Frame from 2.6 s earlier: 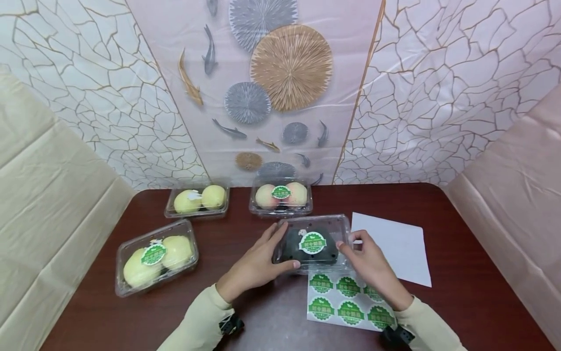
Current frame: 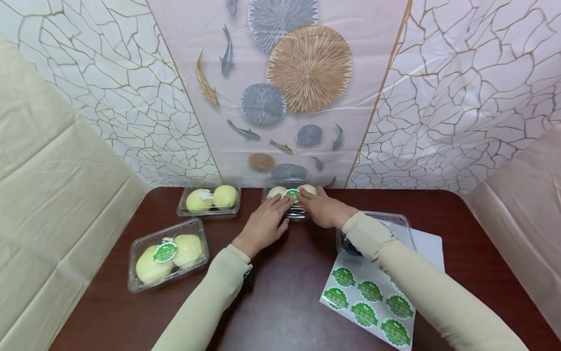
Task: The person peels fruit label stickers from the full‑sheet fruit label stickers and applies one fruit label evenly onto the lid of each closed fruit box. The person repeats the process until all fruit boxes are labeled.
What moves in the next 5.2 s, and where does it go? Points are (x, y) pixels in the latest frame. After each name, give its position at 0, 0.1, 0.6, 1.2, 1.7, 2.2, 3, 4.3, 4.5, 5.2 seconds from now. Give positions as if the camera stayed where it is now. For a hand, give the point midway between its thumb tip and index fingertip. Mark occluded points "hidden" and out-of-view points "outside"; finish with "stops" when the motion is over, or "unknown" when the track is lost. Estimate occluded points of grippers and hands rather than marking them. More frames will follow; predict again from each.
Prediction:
clear box of pink peaches: (292, 199) (293, 199) (295, 200) (304, 199) stops
clear box of round yellow fruit: (210, 200) (210, 200) (210, 200) (210, 200) (210, 200) (220, 198) (242, 207) (255, 246) (256, 248) (274, 252)
left hand: (296, 209) (295, 209) (294, 210) (247, 203) (203, 207) (207, 208) (227, 222) (244, 255) (238, 253) (253, 256)
right hand: (307, 202) (306, 202) (309, 207) (321, 203) (277, 213) (249, 206) (269, 224) (295, 245) (296, 251) (315, 262)

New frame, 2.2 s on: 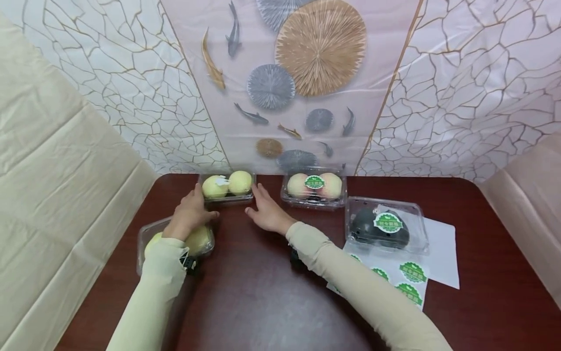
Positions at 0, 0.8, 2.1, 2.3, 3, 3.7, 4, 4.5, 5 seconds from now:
clear box of round yellow fruit: (227, 186) (250, 196) (262, 234) (263, 236) (282, 240) (289, 242) (289, 241) (289, 241) (293, 236)
sheet of green fruit labels: (381, 276) (381, 276) (381, 276) (381, 276) (381, 276) (380, 279) (380, 280) (384, 283) (367, 281)
round green fruit label: (413, 272) (413, 272) (413, 272) (413, 272) (413, 272) (413, 272) (413, 272) (420, 270) (408, 257)
left hand: (214, 196) (235, 210) (251, 243) (246, 240) (261, 244) (268, 244) (269, 243) (269, 243) (288, 245)
right hand: (257, 194) (276, 212) (303, 234) (304, 239) (323, 251) (410, 276) (416, 280) (428, 266) (398, 266)

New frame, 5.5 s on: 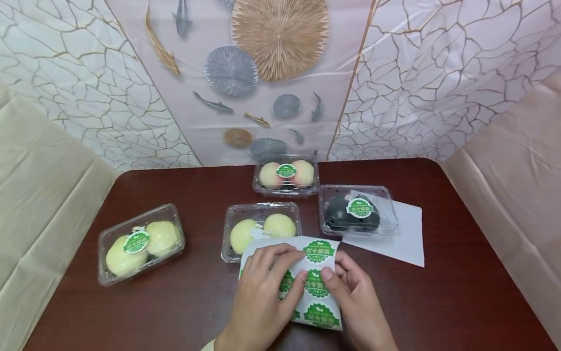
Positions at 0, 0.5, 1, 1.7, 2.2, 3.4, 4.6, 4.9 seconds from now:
sheet of green fruit labels: (294, 277) (293, 265) (297, 266) (299, 289) (363, 286) (363, 276) stops
round green fruit label: (318, 252) (313, 245) (315, 255) (298, 254) (272, 231) (280, 255) (261, 223) (261, 229)
left hand: (311, 264) (312, 260) (315, 266) (291, 251) (265, 233) (270, 242) (255, 225) (252, 231)
right hand: (321, 260) (323, 262) (322, 272) (333, 275) (406, 270) (296, 266) (278, 227) (279, 230)

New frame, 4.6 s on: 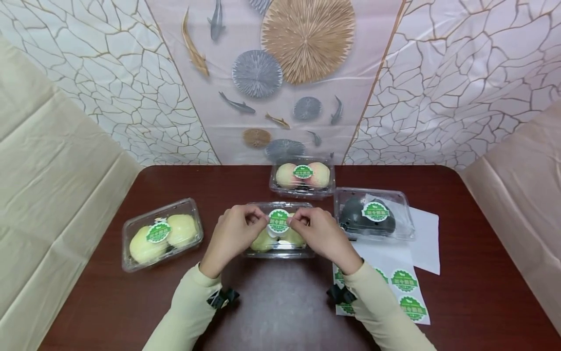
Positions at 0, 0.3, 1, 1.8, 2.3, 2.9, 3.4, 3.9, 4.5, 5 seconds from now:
sheet of green fruit labels: (378, 280) (378, 280) (378, 280) (378, 280) (378, 280) (378, 280) (378, 280) (378, 278) (402, 291) (405, 295)
left hand: (272, 223) (269, 229) (268, 231) (272, 231) (276, 249) (278, 249) (286, 238) (292, 239) stops
right hand: (295, 225) (295, 229) (295, 232) (298, 232) (287, 241) (293, 249) (302, 256) (354, 279) (406, 302) (377, 226)

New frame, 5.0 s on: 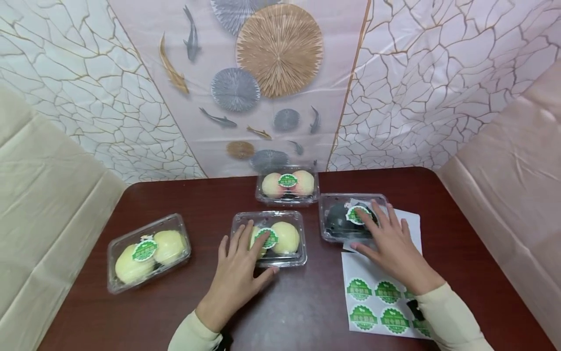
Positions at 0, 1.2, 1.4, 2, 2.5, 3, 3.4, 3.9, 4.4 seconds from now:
clear box of dark avocados: (356, 218) (352, 187) (352, 187) (350, 187) stops
clear box of round yellow fruit: (268, 239) (220, 214) (218, 216) (218, 216) (218, 216) (219, 214) (215, 203) (221, 197) (220, 198)
blank white backing sheet: (388, 239) (378, 205) (377, 205) (387, 210) (397, 240) (405, 241) stops
round green fruit label: (267, 238) (218, 212) (217, 212) (217, 212) (217, 212) (217, 210) (214, 198) (220, 193) (217, 194)
left hand: (279, 249) (234, 219) (270, 207) (341, 198) (329, 194) (243, 210) (238, 201) (241, 199) (185, 229)
right hand: (359, 228) (389, 196) (385, 205) (393, 225) (408, 235) (316, 197) (299, 192) (302, 192) (329, 186)

